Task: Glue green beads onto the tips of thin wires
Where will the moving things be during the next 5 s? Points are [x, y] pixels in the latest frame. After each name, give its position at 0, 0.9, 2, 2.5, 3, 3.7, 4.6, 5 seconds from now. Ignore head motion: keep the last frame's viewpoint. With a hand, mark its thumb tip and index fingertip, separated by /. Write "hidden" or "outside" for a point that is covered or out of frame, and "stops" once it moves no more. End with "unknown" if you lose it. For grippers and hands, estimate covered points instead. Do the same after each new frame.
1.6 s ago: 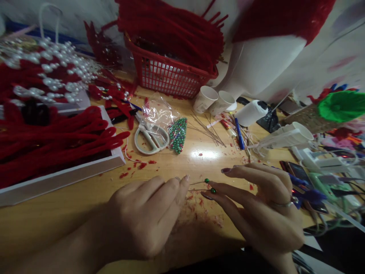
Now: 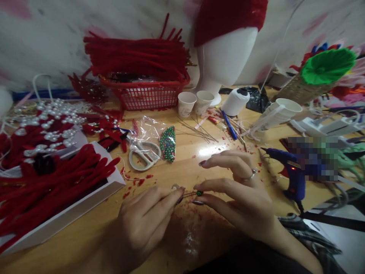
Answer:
pair of thin wires tipped with green beads: [186, 195] [165, 188] [225, 164] [217, 165] stops
pair of bare thin wires: hidden hidden hidden hidden hidden [210, 129] [275, 156] [227, 161]
left hand: [169, 203]/[187, 191] [176, 176]/[177, 177] [217, 158]/[210, 151] [197, 133]/[194, 129] [192, 134]/[191, 128] [210, 135]/[210, 130] [274, 157]/[269, 150] [197, 165]/[193, 144]
right hand: [199, 193]/[199, 189] [219, 168]/[210, 174] [264, 155]/[254, 159] [270, 152]/[257, 162] [267, 155]/[256, 165] [259, 157]/[251, 167] [290, 148]/[255, 168] [226, 173]/[210, 181]

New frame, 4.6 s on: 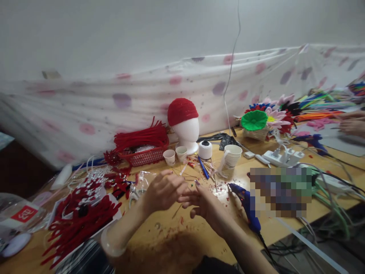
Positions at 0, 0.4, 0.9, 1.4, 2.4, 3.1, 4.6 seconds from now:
pair of bare thin wires: [186, 190] [162, 196] [153, 214] [156, 212] [159, 212] [161, 210] [161, 214]
left hand: [179, 191]/[188, 187] [148, 199]/[149, 188] [147, 198]/[155, 198] [150, 199]/[154, 196] [159, 206]/[160, 213] [160, 209]/[161, 214] [158, 209]/[164, 209]
right hand: [195, 185]/[186, 199] [158, 201]/[157, 208] [151, 225]/[155, 228] [156, 218]/[163, 224] [158, 217]/[167, 224] [162, 213]/[169, 221] [159, 217]/[168, 226]

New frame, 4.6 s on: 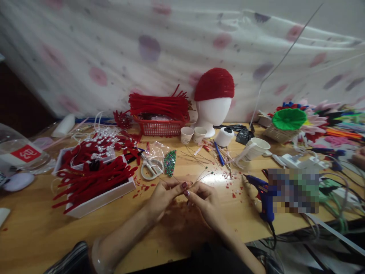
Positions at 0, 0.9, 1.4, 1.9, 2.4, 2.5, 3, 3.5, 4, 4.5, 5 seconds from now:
pair of bare thin wires: [186, 188] [211, 200] [213, 198] [205, 192] [200, 190] [201, 196] [204, 191] [185, 188] [175, 182] [180, 189] [182, 191]
blue hot glue gun: [263, 191] [263, 191] [263, 191] [263, 191] [263, 191] [263, 191] [263, 191] [266, 193] [252, 193] [234, 205] [233, 205]
left hand: [187, 183]/[189, 184] [221, 202]/[221, 199] [220, 189]/[221, 194] [209, 165]/[209, 167] [216, 185]/[216, 191] [217, 193]/[218, 202] [213, 193]/[215, 202] [190, 189]/[190, 188] [172, 185]/[177, 180] [169, 192]/[178, 187] [174, 193]/[181, 190]
right hand: [185, 191]/[191, 201] [216, 209]/[218, 217] [219, 211]/[217, 216] [209, 205]/[209, 216] [223, 186]/[214, 183] [216, 184]/[209, 182] [212, 183]/[211, 189] [261, 193]/[266, 194] [249, 190]/[234, 198] [227, 208]/[218, 203] [227, 210]/[215, 210]

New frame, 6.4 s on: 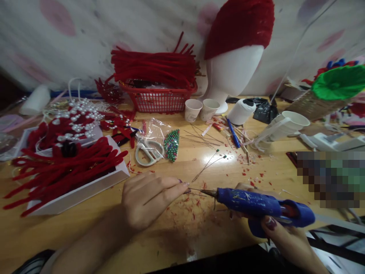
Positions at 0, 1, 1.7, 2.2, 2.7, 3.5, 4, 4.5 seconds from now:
right hand: [258, 215]/[238, 213] [256, 215]/[245, 208] [259, 215]/[249, 208] [257, 217]/[245, 207] [266, 215]/[246, 211] [268, 213]/[245, 215] unknown

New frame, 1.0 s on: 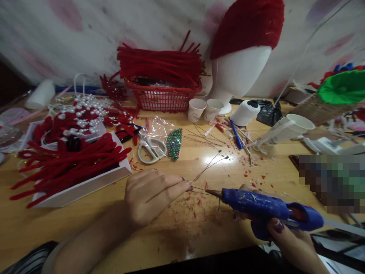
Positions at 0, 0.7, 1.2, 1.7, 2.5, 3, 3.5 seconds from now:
right hand: [258, 216]/[247, 209] [261, 216]/[250, 209] [259, 218]/[246, 208] [268, 216]/[248, 212] [271, 215]/[246, 216] unknown

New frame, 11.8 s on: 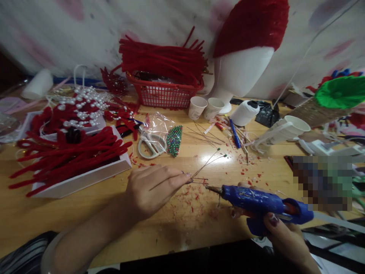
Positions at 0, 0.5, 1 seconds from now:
right hand: [250, 211]/[238, 195] [251, 213]/[239, 196] [259, 202]/[243, 205]

